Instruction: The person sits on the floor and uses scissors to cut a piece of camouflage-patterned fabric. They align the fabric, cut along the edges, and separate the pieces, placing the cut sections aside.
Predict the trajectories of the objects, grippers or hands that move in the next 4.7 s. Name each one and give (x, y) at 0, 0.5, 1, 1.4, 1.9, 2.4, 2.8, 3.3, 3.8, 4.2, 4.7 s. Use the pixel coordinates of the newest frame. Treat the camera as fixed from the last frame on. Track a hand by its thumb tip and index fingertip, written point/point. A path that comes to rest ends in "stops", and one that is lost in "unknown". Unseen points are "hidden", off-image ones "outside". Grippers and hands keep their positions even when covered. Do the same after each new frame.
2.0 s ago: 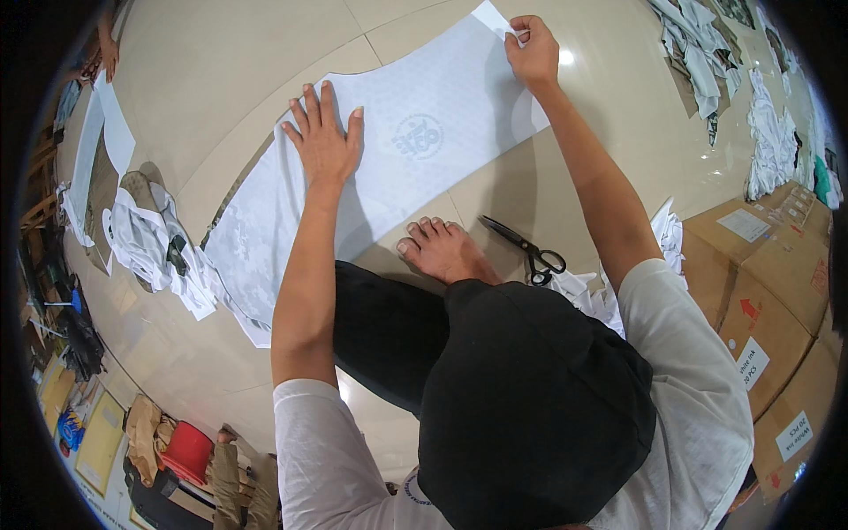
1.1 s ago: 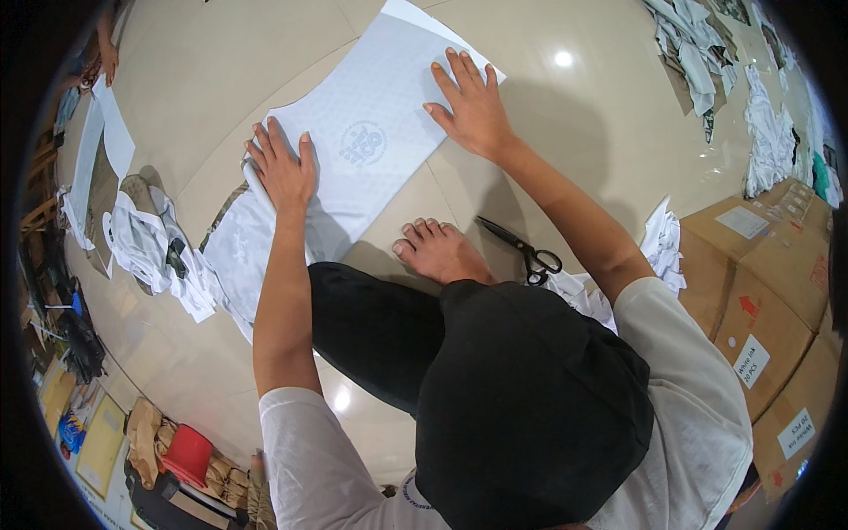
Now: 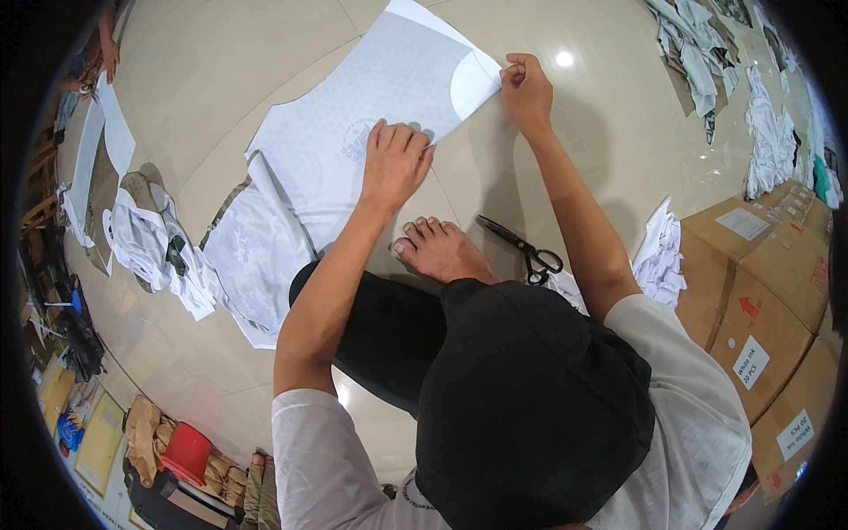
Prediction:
white folded fabric panel with round logo: (350, 159) (350, 158) (351, 157) (351, 157) (350, 157) (354, 157) (363, 153) stops
left hand: (431, 153)/(424, 140) (435, 144)/(430, 115) (436, 144)/(428, 105) unknown
right hand: (502, 74)/(510, 60) (503, 75)/(510, 60) (505, 78)/(511, 61) (503, 81)/(510, 63) (418, 70)/(431, 30) (415, 76)/(433, 35) unknown

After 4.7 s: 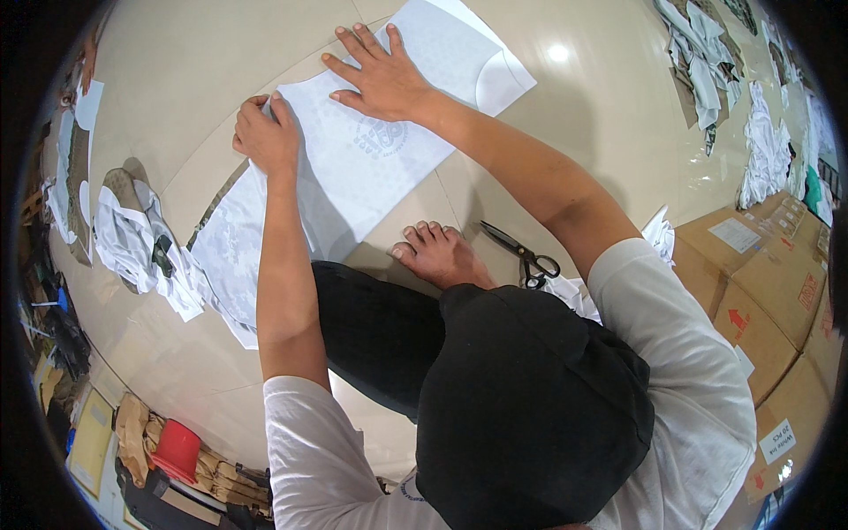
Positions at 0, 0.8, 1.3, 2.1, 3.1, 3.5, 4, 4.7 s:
black tailor scissors: (521, 250) (521, 250) (521, 250) (521, 249) (540, 191) (532, 178) (520, 167) (518, 167)
left hand: (277, 96)/(262, 101) (362, 92)/(321, 65) (386, 98)/(347, 63) (447, 130)/(429, 86) (416, 91)/(384, 55) (413, 83)/(376, 47) (412, 84)/(377, 46) unknown
right hand: (334, 97)/(324, 59) (380, 46)/(393, 5) (450, 68)/(477, 33) (542, 286)/(546, 269) (536, 218)/(540, 224) (526, 199)/(536, 210) (514, 185)/(524, 197) (511, 185)/(521, 198)

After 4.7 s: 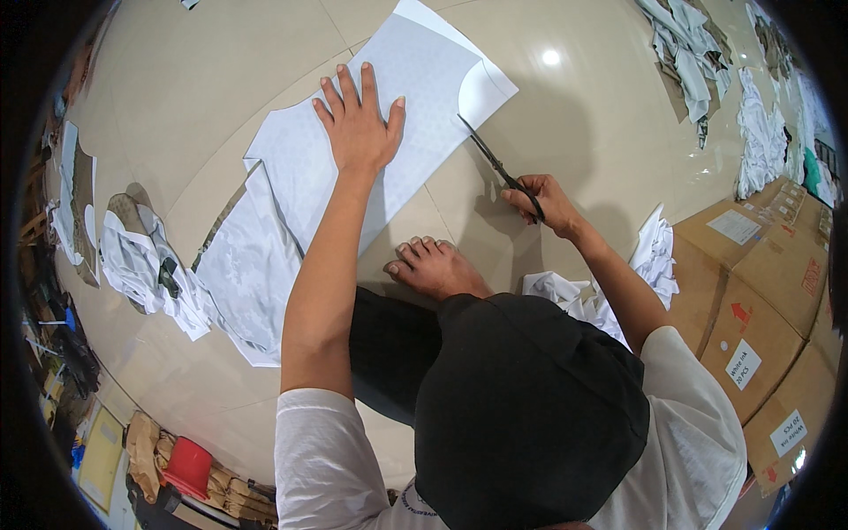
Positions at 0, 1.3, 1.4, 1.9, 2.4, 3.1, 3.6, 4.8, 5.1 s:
black tailor scissors: (507, 178) (494, 182) (492, 178) (486, 172) (478, 174) (467, 174) (462, 154) (446, 152) (445, 144)
right hand: (504, 195)/(515, 207) (490, 202)/(504, 215) (487, 196)/(500, 211) (478, 188)/(484, 201) (472, 191)/(480, 207) (457, 192)/(462, 209) (451, 172)/(458, 191) (429, 168)/(431, 187) (431, 154)/(430, 174)

